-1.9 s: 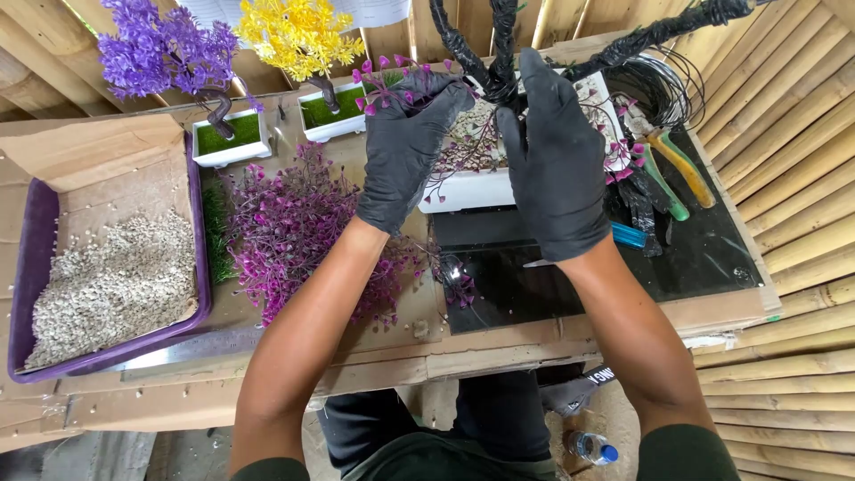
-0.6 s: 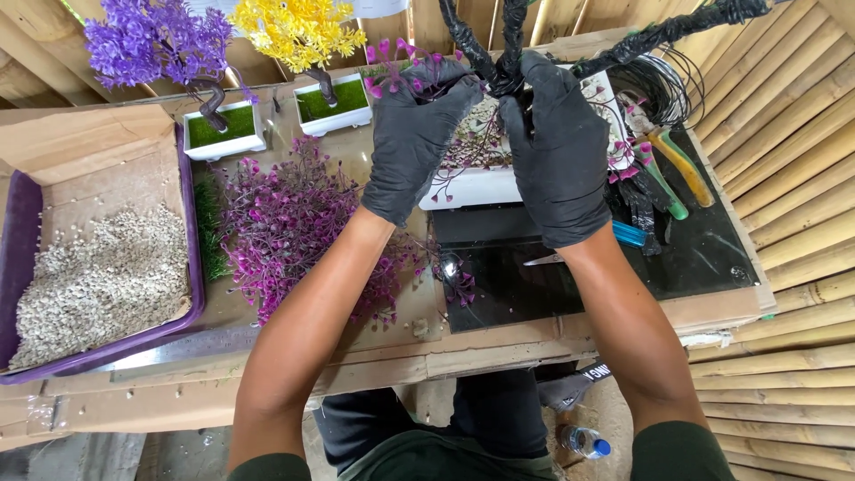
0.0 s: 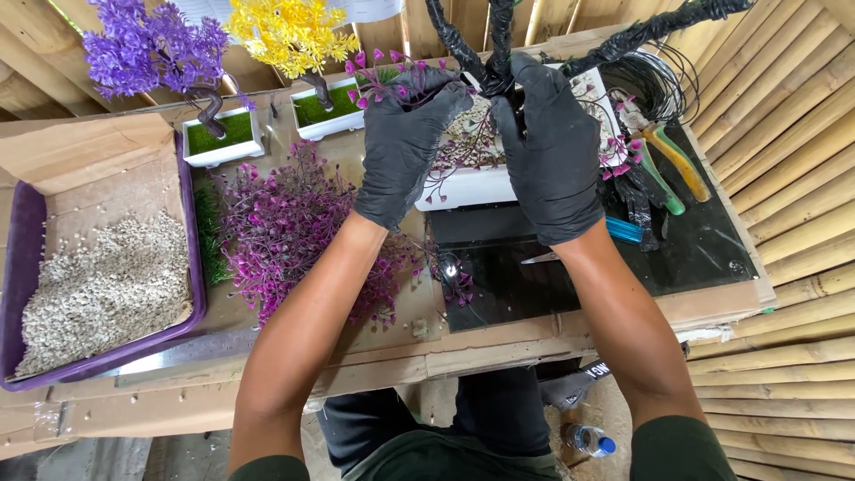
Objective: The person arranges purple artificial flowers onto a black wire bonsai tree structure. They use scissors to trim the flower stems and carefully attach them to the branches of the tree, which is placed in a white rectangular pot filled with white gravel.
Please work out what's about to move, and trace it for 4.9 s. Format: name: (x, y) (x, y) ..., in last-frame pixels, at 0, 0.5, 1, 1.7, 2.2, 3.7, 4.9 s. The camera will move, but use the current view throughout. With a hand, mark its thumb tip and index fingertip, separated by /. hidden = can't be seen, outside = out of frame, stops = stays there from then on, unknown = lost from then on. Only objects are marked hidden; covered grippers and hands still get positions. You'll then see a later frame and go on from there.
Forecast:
purple flower sprig: (391, 77) (398, 77) (405, 80) (410, 71) (417, 79) (412, 91) (414, 102)
left hand: (459, 90)/(456, 75) (458, 90)/(456, 77) (486, 103)/(462, 74) (462, 87)/(464, 77) (478, 98)/(469, 75) (461, 87)/(461, 77) (472, 89)/(467, 71)
right hand: (498, 103)/(515, 61) (497, 102)/(515, 62) (495, 97)/(518, 48) (498, 101)/(515, 54) (504, 105)/(514, 65) (524, 118)/(531, 75) (515, 92)/(527, 76)

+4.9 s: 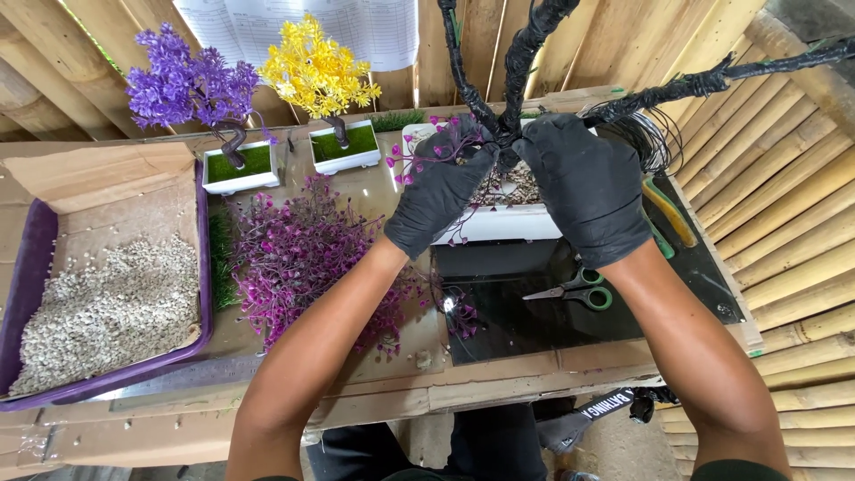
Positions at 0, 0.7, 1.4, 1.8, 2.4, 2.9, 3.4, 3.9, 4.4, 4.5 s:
purple flower sprig: (430, 146) (427, 146) (422, 145) (392, 185) (405, 156) (399, 216) (432, 208) hidden hidden hidden
left hand: (483, 137)/(479, 121) (495, 147)/(492, 139) (444, 144)/(445, 143) (443, 177)/(439, 169) (435, 266)/(427, 178) (363, 175)/(361, 138) (414, 191)/(411, 152) (439, 175)/(443, 167) (473, 142)/(477, 129) (473, 142)/(478, 130)
right hand: (523, 142)/(534, 129) (551, 148)/(527, 139) (517, 147)/(528, 110) (466, 172)/(451, 139) (478, 184)/(477, 175) (471, 203)/(468, 196) (468, 197)/(460, 190) (518, 155)/(524, 122) (509, 148)/(522, 103) (508, 148)/(519, 108)

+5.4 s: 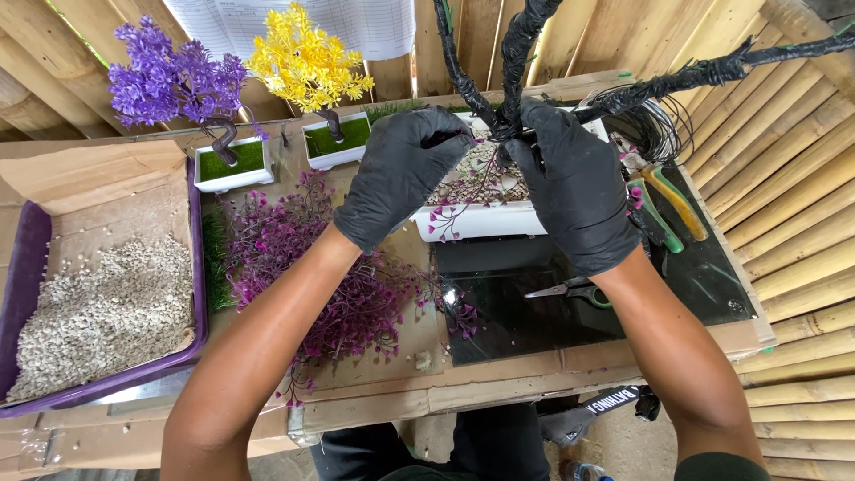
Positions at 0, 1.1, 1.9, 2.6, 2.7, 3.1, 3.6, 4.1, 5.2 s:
left hand: (468, 136)/(471, 124) (482, 133)/(477, 122) (482, 138)/(482, 129) (479, 138)/(485, 131) (484, 138)/(488, 135) (473, 151)/(476, 142) (475, 145)/(480, 140) (478, 142)/(482, 132) (465, 128)/(469, 117)
right hand: (513, 139)/(521, 104) (514, 136)/(522, 103) (518, 148)/(519, 120) (512, 140)/(523, 114) (513, 141)/(521, 118) (519, 138)/(524, 117) (521, 141)/(523, 127) (519, 128)/(534, 113) (501, 153)/(530, 110)

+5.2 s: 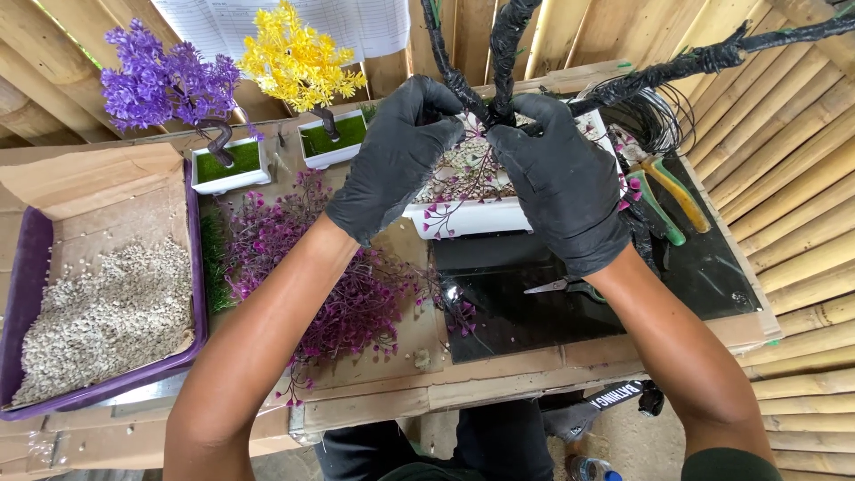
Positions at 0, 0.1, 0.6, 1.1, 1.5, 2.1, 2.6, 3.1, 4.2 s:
purple flower sprig: hidden hidden hidden (470, 129) (465, 135) (465, 142) (433, 149) (476, 149) hidden
left hand: (456, 123)/(460, 112) (457, 125)/(461, 116) (462, 128)/(465, 111) (470, 133)/(469, 114) (465, 136)/(466, 123) (455, 134)/(453, 110) (434, 158)/(424, 103) (467, 133)/(447, 144) (489, 136)/(459, 136)
right hand: (494, 148)/(524, 103) (498, 151)/(496, 123) (503, 150)/(489, 128) (495, 149)/(516, 103) (506, 147)/(496, 119) (510, 145)/(496, 128) (519, 150)/(512, 130) (506, 141)/(505, 126) (509, 142)/(513, 122)

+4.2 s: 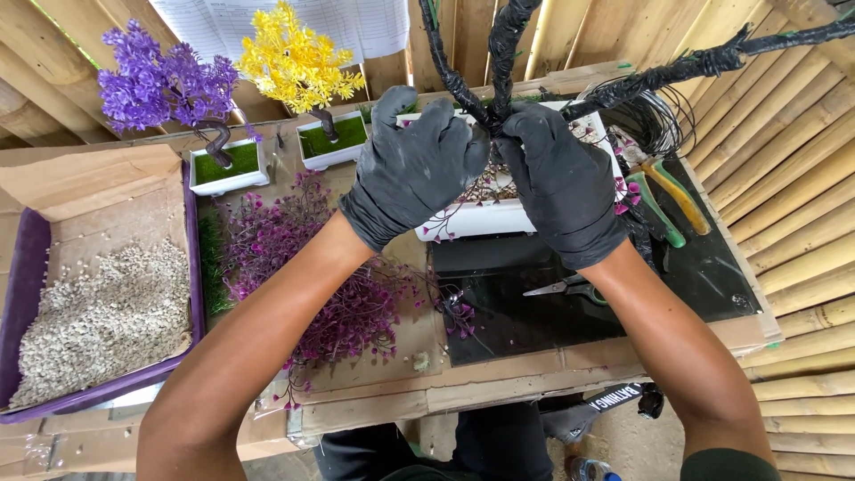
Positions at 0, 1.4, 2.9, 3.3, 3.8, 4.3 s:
purple flower sprig: hidden (440, 81) (465, 95) (462, 81) (420, 90) (422, 88)
left hand: (484, 137)/(455, 137) (499, 107)/(478, 91) (465, 89)/(482, 65) (465, 118)/(433, 121) (460, 160)/(464, 129) (465, 158)/(467, 130)
right hand: (505, 143)/(509, 123) (528, 140)/(517, 99) (520, 142)/(520, 96) (522, 141)/(525, 95) (511, 147)/(496, 127) (501, 145)/(489, 130)

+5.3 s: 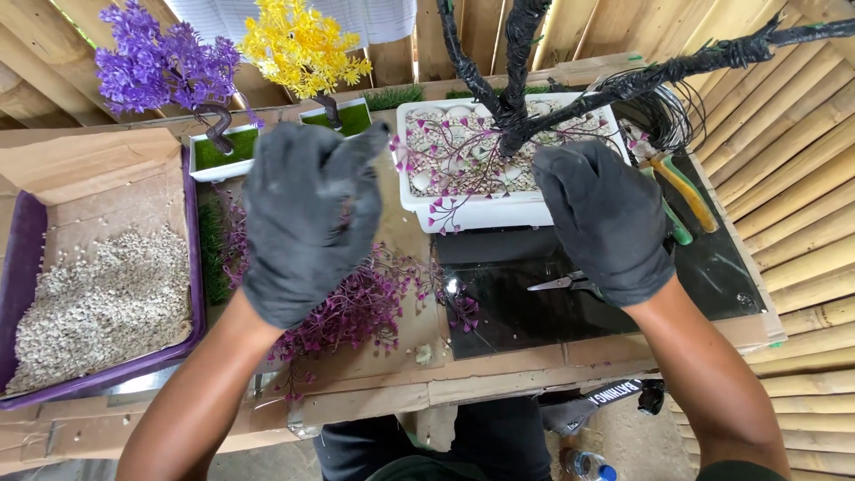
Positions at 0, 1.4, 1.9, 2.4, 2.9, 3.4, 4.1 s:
purple flower sprig: (456, 305) (435, 288) (476, 321) (492, 310) (489, 317) (479, 262) (514, 283)
left hand: (347, 168)/(372, 118) (380, 340)/(369, 308) (438, 326)/(425, 301) (452, 329)/(451, 316) (452, 326)/(444, 319) (417, 315)/(413, 310) (457, 341)/(461, 332)
right hand: (543, 168)/(544, 156) (473, 289)/(462, 285) (509, 301)/(504, 291) (526, 299)/(524, 287) (527, 301)/(515, 292) (504, 346)/(502, 319) (483, 316)/(486, 305)

